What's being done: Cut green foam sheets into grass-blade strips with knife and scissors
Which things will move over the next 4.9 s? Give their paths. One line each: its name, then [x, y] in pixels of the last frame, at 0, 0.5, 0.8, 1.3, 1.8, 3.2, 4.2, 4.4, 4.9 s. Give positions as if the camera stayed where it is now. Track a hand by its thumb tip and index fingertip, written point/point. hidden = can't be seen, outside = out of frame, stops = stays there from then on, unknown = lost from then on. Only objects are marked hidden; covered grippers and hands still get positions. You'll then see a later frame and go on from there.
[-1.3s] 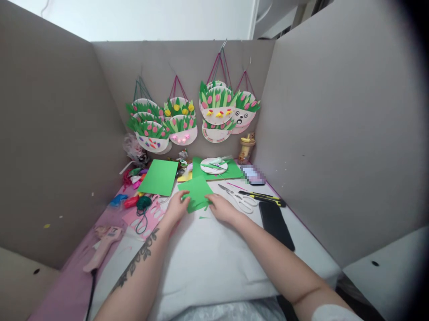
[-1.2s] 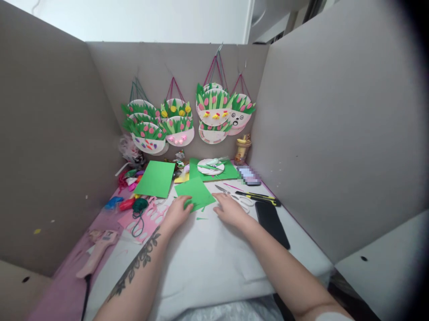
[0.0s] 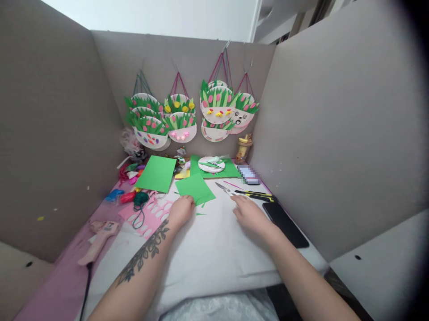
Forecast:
small green foam sheet: [194, 189] [194, 191] [204, 173] [232, 167] [222, 174] [198, 190] stops
left hand: [191, 202]/[193, 206] [183, 201]/[186, 199] [168, 192]/[172, 190] [198, 205]/[198, 192] [180, 197]/[177, 189] [188, 199]/[185, 188] [193, 205]/[194, 208] [193, 206]/[194, 209] [185, 202]/[189, 204]
right hand: [236, 209]/[230, 198] [205, 188]/[208, 189] [220, 177]/[220, 182] [242, 176]/[242, 176] [233, 181]/[234, 180] [205, 203]/[204, 205] stops

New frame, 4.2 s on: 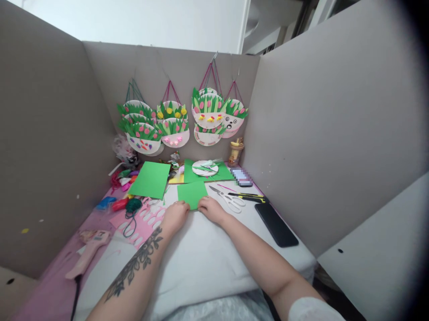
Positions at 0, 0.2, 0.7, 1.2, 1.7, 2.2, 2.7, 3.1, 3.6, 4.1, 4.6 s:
left hand: [187, 210]/[188, 213] [187, 211]/[188, 213] [179, 207]/[183, 209] [187, 211]/[189, 213] [185, 207]/[186, 210] [186, 208]/[185, 209] [185, 206]/[184, 208] [183, 207]/[183, 209] [178, 207]/[182, 202] [188, 211]/[193, 210] [178, 213]/[182, 213]
right hand: [199, 208]/[198, 211] [199, 209]/[198, 211] [202, 208]/[199, 210] [200, 208]/[198, 210] [204, 205]/[202, 208] [202, 205]/[201, 207] [202, 203]/[202, 205] [202, 203]/[203, 203] [211, 202]/[209, 200] [204, 207]/[196, 205] [215, 211]/[211, 212]

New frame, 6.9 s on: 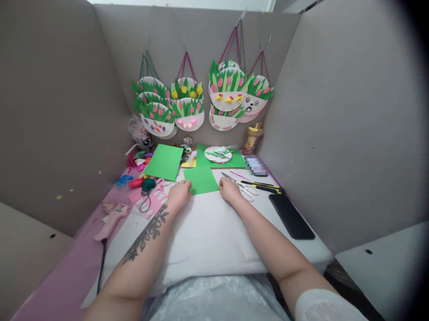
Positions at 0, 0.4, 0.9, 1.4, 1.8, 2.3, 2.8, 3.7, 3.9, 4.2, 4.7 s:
left hand: [189, 191]/[192, 189] [198, 195]/[203, 195] [189, 196]/[190, 200] [178, 188]/[184, 186] [200, 195]/[204, 197] [201, 192]/[203, 193] [198, 189]/[199, 190] [189, 190]/[186, 191] [186, 190]/[184, 190] [189, 190]/[194, 187] [195, 194]/[201, 193]
right hand: [220, 187]/[219, 185] [212, 192]/[203, 191] [221, 195]/[214, 191] unknown

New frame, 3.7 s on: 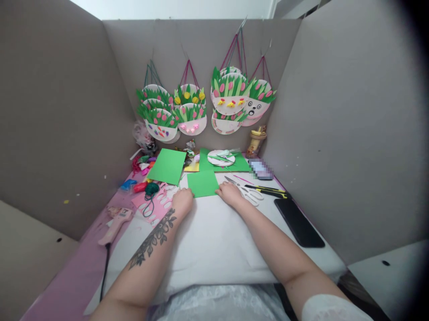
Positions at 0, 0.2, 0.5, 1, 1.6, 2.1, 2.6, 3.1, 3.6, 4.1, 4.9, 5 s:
left hand: [192, 194]/[189, 195] [189, 194]/[187, 194] [192, 194]/[197, 191] [198, 198]/[204, 197] [192, 197]/[192, 201] [191, 198]/[192, 201] [191, 197]/[191, 201] [185, 200]/[186, 202] [185, 199]/[186, 202] [182, 197]/[187, 198] [187, 197]/[195, 194] [189, 196]/[195, 194]
right hand: [216, 190]/[220, 190] [217, 190]/[220, 189] [219, 190]/[220, 188] [211, 200]/[203, 192] [250, 199]/[259, 186] [236, 197]/[239, 184] [206, 204]/[206, 194] [217, 200]/[215, 193] [198, 202]/[196, 197] [225, 194]/[222, 193] [224, 193]/[218, 194] [224, 194]/[219, 194]

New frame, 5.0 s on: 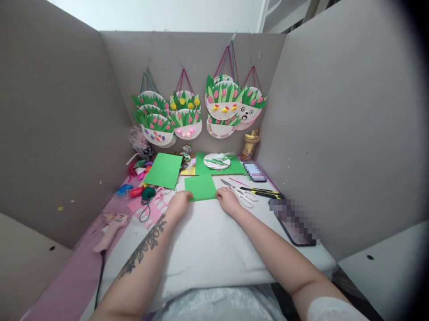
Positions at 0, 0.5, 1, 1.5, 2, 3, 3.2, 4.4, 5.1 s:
yellow and black utility knife: [261, 192] [261, 192] [261, 192] [261, 192] [261, 191] [236, 196] [236, 196] [231, 200] [233, 196]
left hand: [186, 199]/[193, 198] [195, 198]/[194, 201] [188, 198]/[194, 194] [188, 201]/[189, 205] [183, 199]/[188, 199] [194, 199]/[201, 198] [200, 200]/[207, 199] [201, 200]/[208, 198] [198, 201]/[205, 200]
right hand: [220, 197]/[216, 197] [211, 196]/[211, 197] [218, 195]/[213, 192] [220, 202]/[211, 198] [251, 190]/[245, 185] [233, 197]/[228, 194] [234, 197]/[228, 195] [228, 201]/[224, 200] [229, 198]/[222, 193]

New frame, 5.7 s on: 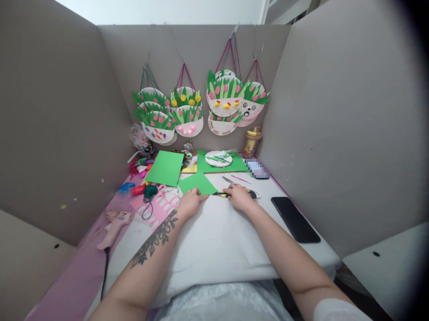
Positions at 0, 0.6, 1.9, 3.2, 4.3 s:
yellow and black utility knife: [235, 194] [232, 196] [232, 193] [231, 198] [215, 208]
left hand: [199, 199]/[208, 196] [193, 199]/[195, 196] [198, 201]/[206, 199] [199, 201]/[204, 199] unknown
right hand: [229, 197]/[222, 193] [226, 197]/[219, 193] [227, 195]/[220, 192] [226, 200]/[219, 196] [213, 211]/[205, 207]

